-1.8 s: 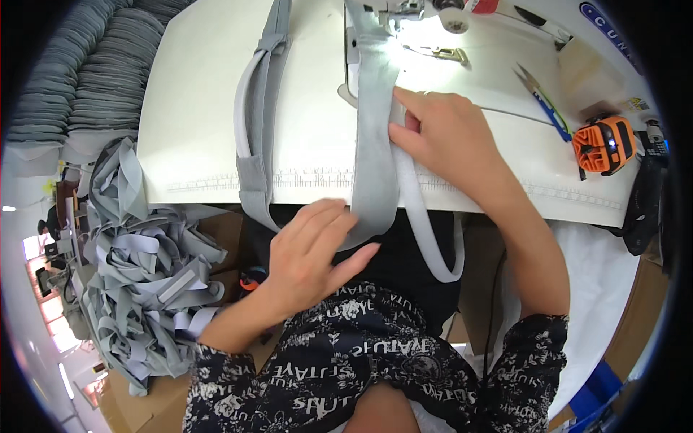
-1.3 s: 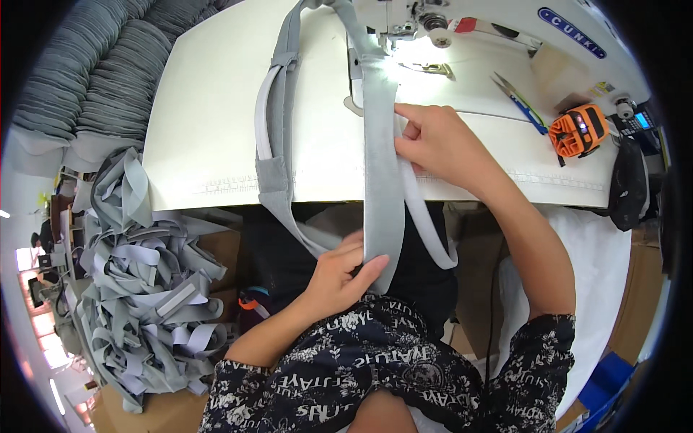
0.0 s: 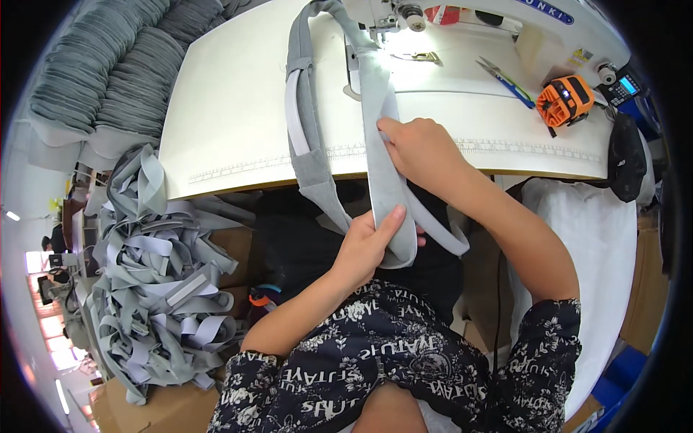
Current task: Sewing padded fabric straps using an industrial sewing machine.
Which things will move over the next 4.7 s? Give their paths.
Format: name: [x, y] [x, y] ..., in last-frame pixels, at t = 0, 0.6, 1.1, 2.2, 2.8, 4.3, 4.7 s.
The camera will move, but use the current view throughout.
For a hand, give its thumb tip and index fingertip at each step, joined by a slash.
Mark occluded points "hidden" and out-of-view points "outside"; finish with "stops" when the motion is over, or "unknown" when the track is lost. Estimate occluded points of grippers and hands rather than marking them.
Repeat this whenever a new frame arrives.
grey fabric strap loop: [379, 162] [376, 151] [375, 138] [384, 135] [383, 146] [387, 160] [382, 160]
white foam padding strip: [431, 225] [420, 277] [428, 262] [435, 242] [429, 237] [427, 190] [429, 194]
left hand: [398, 206]/[414, 216] [393, 216]/[396, 217] [387, 240]/[383, 233] [386, 87]/[385, 75] [389, 90]/[387, 77] [402, 301]/[376, 291] [391, 228]/[368, 211]
right hand: [386, 139]/[388, 131] [413, 172]/[396, 150] [404, 185]/[391, 164] [419, 190]/[408, 173] [415, 177]/[402, 155] [404, 249]/[422, 247] [386, 249]/[383, 254]

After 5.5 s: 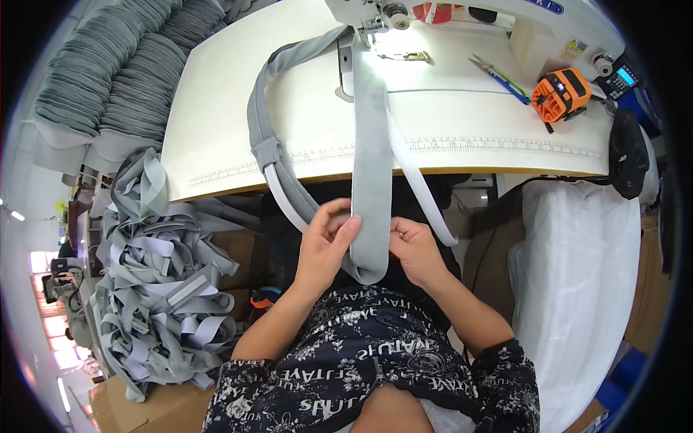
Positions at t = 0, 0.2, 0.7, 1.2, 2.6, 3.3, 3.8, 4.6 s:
grey fabric strap loop: [371, 162] [372, 166] [375, 173] [372, 176] [367, 177] [371, 176] [369, 165] [370, 159]
white foam padding strip: [422, 195] [422, 195] [405, 216] [405, 216] [386, 246] [393, 247] [390, 255] [399, 276]
left hand: [352, 219]/[358, 216] [364, 231]/[365, 238] [362, 229]/[356, 254] [360, 231]/[353, 256] [366, 240]/[359, 257] [368, 240]/[365, 227] [365, 234]/[356, 232] [380, 254]/[374, 246]
right hand: [379, 232]/[372, 234] [380, 253]/[384, 251] [412, 219]/[409, 205] [404, 207]/[404, 174] [387, 233]/[380, 198] [387, 225]/[385, 225] [382, 227]/[383, 225] [383, 217]/[378, 234]

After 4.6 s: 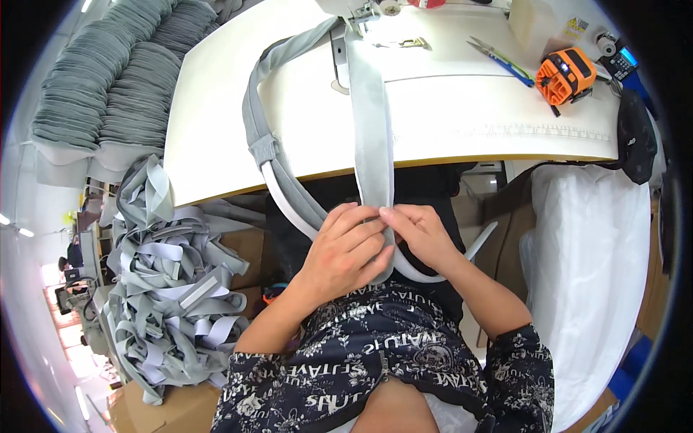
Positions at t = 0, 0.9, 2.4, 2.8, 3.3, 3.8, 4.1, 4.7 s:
grey fabric strap loop: [371, 152] [374, 143] [366, 137] [366, 141] [369, 119] [364, 115] [337, 163] [369, 184]
white foam padding strip: [407, 271] [424, 295] [420, 254] [420, 220] [420, 185] [428, 183] [423, 213] [423, 213]
left hand: [386, 249]/[379, 241] [377, 238]/[379, 232] [373, 78]/[342, 49] [373, 93]/[344, 54] [368, 64]/[345, 39] [292, 169]/[277, 148] [320, 257]/[314, 224] [337, 358]/[342, 350]
right hand: [388, 210]/[384, 228] [402, 212]/[389, 188] [405, 174]/[393, 152] [402, 156]/[389, 128] [395, 87]/[386, 77] [393, 72]/[386, 61] [363, 241]/[368, 226] [381, 215]/[365, 212]

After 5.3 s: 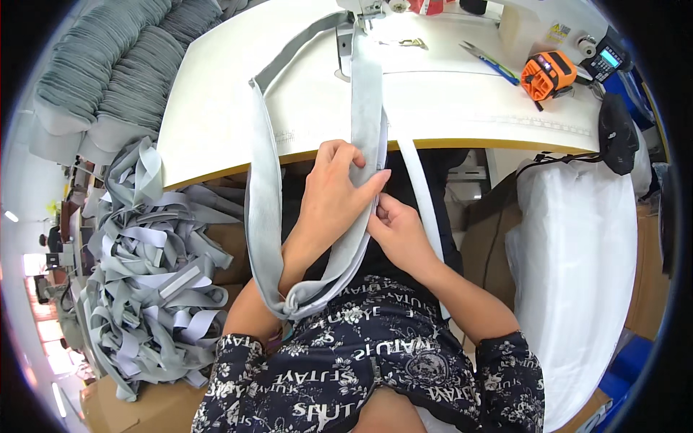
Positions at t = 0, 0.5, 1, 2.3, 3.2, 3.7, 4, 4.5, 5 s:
grey fabric strap loop: [367, 135] [362, 138] [366, 140] [367, 136] [367, 153] [369, 153] [369, 151] [366, 151] [363, 136]
white foam padding strip: [424, 206] [411, 198] [390, 228] [392, 249] [382, 250] [387, 252] [385, 251] [393, 254] [404, 259]
left hand: [379, 178]/[355, 165] [367, 180]/[358, 175] [367, 188]/[361, 185] [383, 194]/[380, 186] [353, 176]/[367, 184] [368, 183]/[370, 178] [372, 181]/[377, 172] [370, 183]/[374, 179] [370, 176]/[372, 171]
right hand: [362, 216]/[360, 212] [408, 176]/[405, 188] [381, 182]/[386, 180] [382, 155]/[370, 177] [377, 161]/[372, 186] [376, 163]/[390, 183] [377, 167]/[388, 188] [405, 181]/[396, 164] [395, 190]/[386, 171]

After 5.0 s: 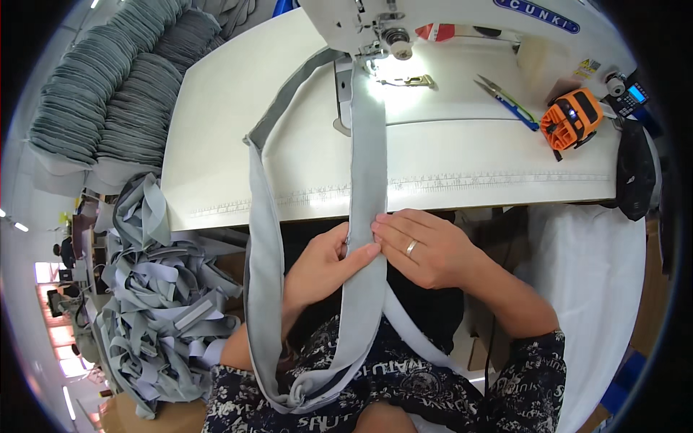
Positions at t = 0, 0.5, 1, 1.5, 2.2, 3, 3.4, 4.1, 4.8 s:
grey fabric strap loop: [368, 195] [368, 192] [373, 191] [371, 180] [367, 188] [368, 191] [362, 161] [355, 130] [357, 127]
white foam padding strip: [403, 323] [403, 325] [405, 307] [420, 281] [413, 293] [405, 282] [430, 238] [422, 210] [426, 211]
left hand: [374, 242]/[377, 230] [372, 106]/[348, 100] [381, 137]/[349, 98] [360, 164]/[338, 172] [370, 242]/[356, 228] [377, 154]/[355, 143] [375, 106]/[353, 91] [347, 145]/[332, 111] [327, 213]/[312, 183]
right hand: [399, 253]/[391, 236] [395, 252]/[388, 235] [404, 237]/[391, 215] [400, 185]/[389, 166] [402, 187]/[386, 167] [402, 202]/[391, 173] [404, 138]/[390, 124] [402, 134]/[388, 110] [412, 161]/[388, 142]

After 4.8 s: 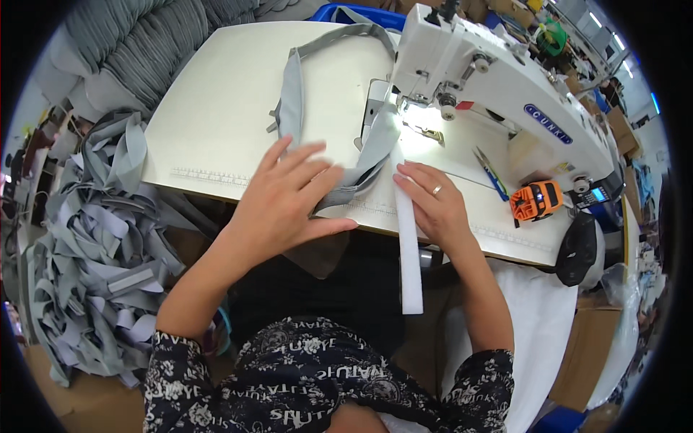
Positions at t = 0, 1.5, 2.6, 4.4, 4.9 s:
grey fabric strap loop: [374, 152] [350, 178] [310, 209] [348, 187] [362, 178]
white foam padding strip: [408, 238] [313, 210] [219, 177] [385, 179] [382, 181]
blue and green thread snips: [492, 175] [449, 212] hidden [492, 207] [492, 207]
left hand: [333, 215]/[335, 185] [304, 224]/[312, 208] [213, 190]/[226, 182] [305, 240]/[320, 227] [386, 137]/[361, 145]
right hand: [406, 195]/[397, 173] [434, 215]/[434, 196] [433, 200]/[432, 178] [372, 242]/[373, 222] [377, 241]/[371, 220]

